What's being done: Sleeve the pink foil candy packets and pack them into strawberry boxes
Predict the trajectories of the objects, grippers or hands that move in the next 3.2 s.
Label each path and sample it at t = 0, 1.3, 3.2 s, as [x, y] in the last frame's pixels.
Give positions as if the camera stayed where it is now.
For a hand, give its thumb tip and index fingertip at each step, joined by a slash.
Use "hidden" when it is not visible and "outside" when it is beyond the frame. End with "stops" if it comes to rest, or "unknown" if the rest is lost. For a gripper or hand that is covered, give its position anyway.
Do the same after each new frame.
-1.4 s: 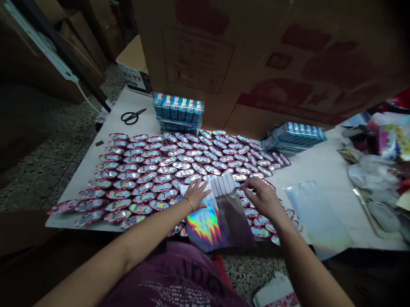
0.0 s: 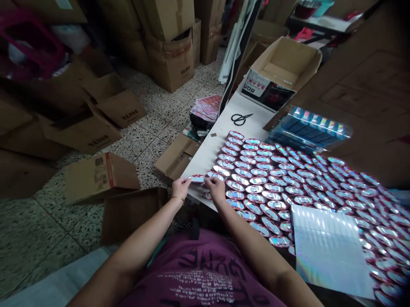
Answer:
holographic sticker sheet: [330, 249] [330, 249] outside
pink foil candy packet: [197, 179] [207, 182] hidden
left hand: [191, 179]/[191, 180] [226, 213]/[222, 207] outside
right hand: [206, 179]/[206, 182] [350, 296]/[346, 300] outside

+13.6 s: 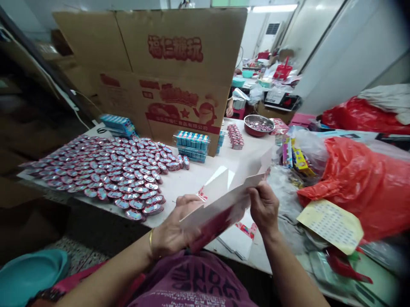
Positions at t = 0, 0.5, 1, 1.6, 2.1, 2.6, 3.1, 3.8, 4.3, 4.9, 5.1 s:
strawberry display box: [224, 205] [224, 156] [226, 206] [230, 209] [232, 209] [226, 209] [221, 215] [220, 221] [222, 220] stops
left hand: [201, 232]/[208, 216] [192, 183]/[189, 176] [204, 220]/[199, 216] [217, 229]/[224, 210] [223, 228]/[228, 210] [219, 205]/[214, 186] [216, 201]/[216, 190] [216, 195]/[218, 195] unknown
right hand: [250, 189]/[248, 193] [261, 185]/[260, 187] [231, 229]/[229, 215] [254, 211]/[260, 199] [243, 205]/[245, 199] [239, 200]/[238, 200] [240, 209]/[235, 206] [241, 218]/[229, 206] [227, 201]/[228, 204] [225, 198]/[225, 198] [222, 209]/[225, 196]

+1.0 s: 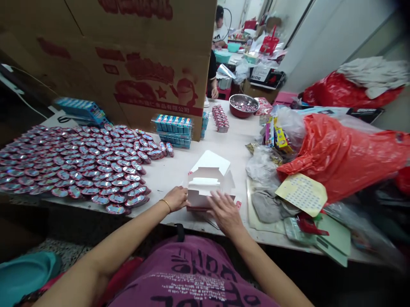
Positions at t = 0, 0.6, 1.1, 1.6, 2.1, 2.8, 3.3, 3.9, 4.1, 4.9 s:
strawberry display box: [210, 189] [214, 191] [215, 192] [210, 192] [206, 198] [205, 204] [206, 203] [206, 202] [208, 203] [202, 203]
left hand: [189, 205]/[184, 202] [203, 211]/[209, 193] [208, 210]/[212, 193] [204, 188]/[199, 171] [201, 185]/[201, 175] [200, 180]/[202, 180] unknown
right hand: [215, 211]/[212, 198] [237, 191]/[242, 179] [227, 186]/[228, 180] [223, 182]/[222, 182] [224, 190]/[220, 188] [225, 198]/[213, 188] [211, 184]/[212, 187] [209, 182]/[209, 181] [207, 193]/[210, 179] [204, 191]/[204, 185]

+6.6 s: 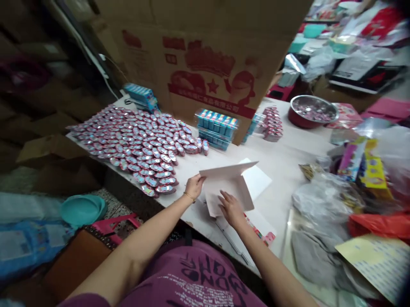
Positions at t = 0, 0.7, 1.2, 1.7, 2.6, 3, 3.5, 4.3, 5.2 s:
strawberry display box: [226, 188] [113, 171] [184, 168] [197, 167] stops
stack of flat strawberry box blanks: [252, 217] [238, 207] [229, 199] stops
bunch of pink foil candy packets: hidden hidden hidden [161, 182] [162, 183] [190, 171] [208, 168] stops
bunch of pink foil candy packets: hidden hidden hidden hidden hidden [154, 175] [154, 175] [160, 175] [199, 181]
left hand: [204, 177]/[205, 180] [79, 168]/[74, 177] [165, 148]/[169, 150] [141, 170]/[138, 167] [144, 178]/[145, 178] [140, 181]/[139, 180] [141, 182]/[144, 183] [140, 179]/[143, 181] [144, 181]/[144, 182]
right hand: [220, 206]/[217, 198] [205, 209]/[203, 197] [216, 197]/[218, 187] [184, 190]/[183, 180] [158, 194]/[161, 178] [188, 179]/[192, 164] [178, 176]/[179, 167] [161, 178]/[162, 165] [201, 188]/[200, 172]

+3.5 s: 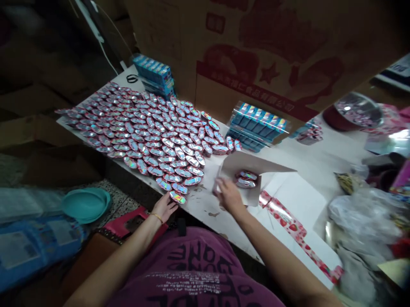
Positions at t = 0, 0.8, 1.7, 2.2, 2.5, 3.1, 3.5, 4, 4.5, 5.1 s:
bunch of pink foil candy packets: [186, 184] [190, 183] [240, 193] stops
bunch of pink foil candy packets: [177, 197] [177, 197] [177, 197] [174, 195] [181, 195] [205, 196] [231, 174] [226, 170] [229, 167] [229, 167]
bunch of pink foil candy packets: hidden hidden hidden hidden [195, 160] [195, 160] [195, 160] [195, 160] [193, 161] [225, 180]
left hand: [170, 193]/[172, 193] [169, 189]/[170, 189] [171, 190]/[171, 190] [167, 188]/[173, 191] [160, 186]/[163, 188] [195, 184]/[210, 189] [192, 190]/[195, 189] [175, 197]/[176, 195] [156, 194]/[155, 191] [162, 197]/[163, 194]
right hand: [215, 187]/[215, 176] [189, 186]/[191, 171] [240, 200]/[240, 183] [172, 204]/[174, 181] [182, 205]/[181, 185] [200, 206]/[211, 184] [233, 182]/[233, 163] [227, 177]/[225, 161] [188, 165]/[197, 151] [222, 186]/[226, 168]

